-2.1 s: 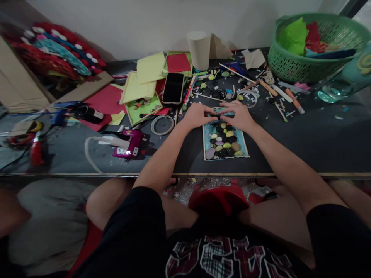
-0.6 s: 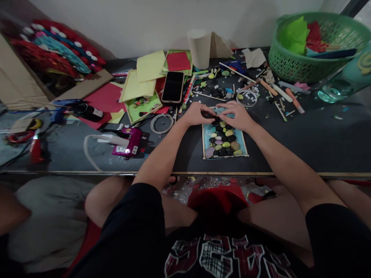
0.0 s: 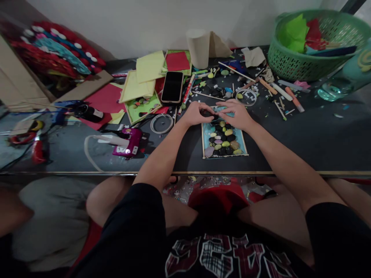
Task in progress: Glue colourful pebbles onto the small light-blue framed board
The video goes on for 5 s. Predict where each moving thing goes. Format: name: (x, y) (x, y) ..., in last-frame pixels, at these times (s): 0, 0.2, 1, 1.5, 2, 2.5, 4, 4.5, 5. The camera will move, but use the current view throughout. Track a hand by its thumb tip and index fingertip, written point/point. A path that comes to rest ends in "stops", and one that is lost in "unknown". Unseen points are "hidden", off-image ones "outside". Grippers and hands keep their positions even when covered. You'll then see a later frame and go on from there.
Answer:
white tape roll: (246, 97) (246, 97) (246, 97) (244, 97) (223, 97) (226, 96) hidden hidden (236, 98)
small dark pebble: (216, 116) (216, 116) (216, 117) hidden hidden hidden hidden hidden (219, 101)
left hand: (212, 118)/(214, 115) (213, 118)/(214, 116) (214, 121)/(213, 119) (211, 98)/(208, 109) (219, 107)/(219, 93) (219, 109)/(223, 97) (224, 113)/(225, 112) (224, 116)/(227, 114) (215, 103)/(217, 101)
right hand: (218, 114)/(214, 115) (217, 114)/(214, 116) (218, 119)/(216, 122) (232, 104)/(235, 103) (223, 105)/(222, 105) (221, 107)/(219, 103) (227, 112)/(227, 116) (228, 108)/(226, 111) (223, 104)/(227, 98)

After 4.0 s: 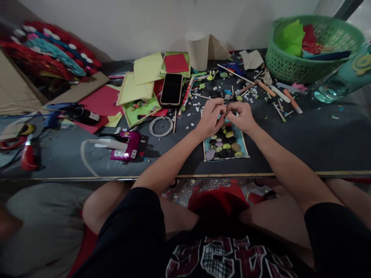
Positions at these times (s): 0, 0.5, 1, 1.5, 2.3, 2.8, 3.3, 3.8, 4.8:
white tape roll: hidden hidden (235, 101) (236, 102) (249, 93) (248, 93) (254, 96) stops
small dark pebble: hidden hidden (219, 103) (217, 101) (195, 99) stops
left hand: (224, 115)/(225, 114) (225, 119)/(227, 116) (215, 105)/(217, 103) (214, 106)/(219, 95) (203, 95)/(200, 92) stops
right hand: (227, 114)/(227, 118) (228, 110)/(226, 113) (223, 106)/(226, 100) (226, 103)/(228, 105) (248, 100)/(247, 83) (244, 98)/(246, 85) (225, 96)/(224, 83) (197, 95)/(201, 85) (227, 121)/(219, 101)

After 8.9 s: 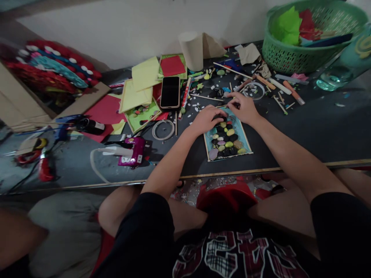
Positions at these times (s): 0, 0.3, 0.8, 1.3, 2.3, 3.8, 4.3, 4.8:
small dark pebble: hidden hidden hidden hidden (218, 103) (222, 116) (219, 117) (216, 115)
left hand: (222, 120)/(225, 118) (218, 113)/(223, 111) (219, 115)/(224, 119) (220, 119)/(222, 118) (217, 99)/(218, 100) (216, 120)/(224, 120) (212, 118)/(219, 122) (213, 118)/(219, 115)
right hand: (229, 106)/(225, 98) (229, 106)/(225, 98) (229, 106)/(224, 98) (228, 106)/(224, 98) (222, 105)/(222, 89) (222, 110)/(223, 98) (221, 120)/(219, 106) (219, 118)/(217, 106)

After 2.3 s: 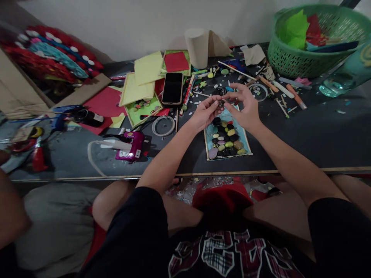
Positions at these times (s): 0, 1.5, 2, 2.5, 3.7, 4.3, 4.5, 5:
small dark pebble: (221, 102) (223, 115) (220, 116) (218, 114) (217, 103) (222, 104) stops
left hand: (220, 98)/(221, 99) (217, 119)/(225, 120) (214, 117)/(220, 121) (214, 117)/(221, 115) (216, 93)/(220, 104) (222, 101)/(225, 104) (223, 105)/(226, 102) (224, 107)/(227, 104)
right hand: (225, 105)/(226, 88) (224, 109)/(226, 98) (222, 119)/(221, 105) (220, 118)/(219, 106) (225, 104)/(224, 106) (224, 103)/(225, 105) (223, 103)/(225, 105) (223, 104)/(229, 99)

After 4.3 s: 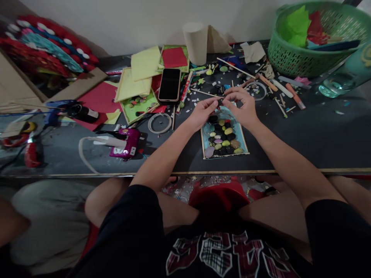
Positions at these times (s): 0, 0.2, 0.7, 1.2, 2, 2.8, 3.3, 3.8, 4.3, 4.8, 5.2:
left hand: (220, 99)/(223, 102) (220, 103)/(224, 100) (221, 105)/(225, 102) (221, 102)/(223, 106) (222, 103)/(221, 112) (222, 104)/(224, 107) (220, 106)/(223, 108) (220, 104)/(224, 104) (222, 107)/(225, 104) (222, 107)/(225, 105) (218, 102)/(222, 105)
right hand: (222, 101)/(223, 103) (221, 101)/(223, 103) (221, 102)/(227, 97) (219, 104)/(224, 93) (220, 106)/(218, 99) (221, 105)/(223, 89) (221, 105)/(224, 89) (222, 103)/(222, 89) (222, 106)/(221, 93) (221, 107)/(219, 100) (226, 105)/(222, 98)

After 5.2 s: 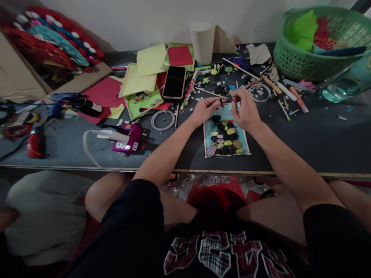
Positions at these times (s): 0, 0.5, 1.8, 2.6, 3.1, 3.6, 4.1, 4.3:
small dark pebble: (222, 102) (225, 104) (225, 106) (224, 105) (224, 105) (223, 114) stops
left hand: (222, 102)/(225, 105) (225, 107)/(226, 105) (226, 110)/(226, 109) (224, 106)/(227, 109) (225, 108)/(223, 106) (223, 116)/(223, 115) (224, 117)/(227, 116) (224, 117)/(228, 115)
right hand: (230, 105)/(226, 98) (225, 107)/(226, 100) (226, 109)/(224, 93) (227, 111)/(222, 96) (233, 103)/(229, 105) (244, 95)/(244, 91) stops

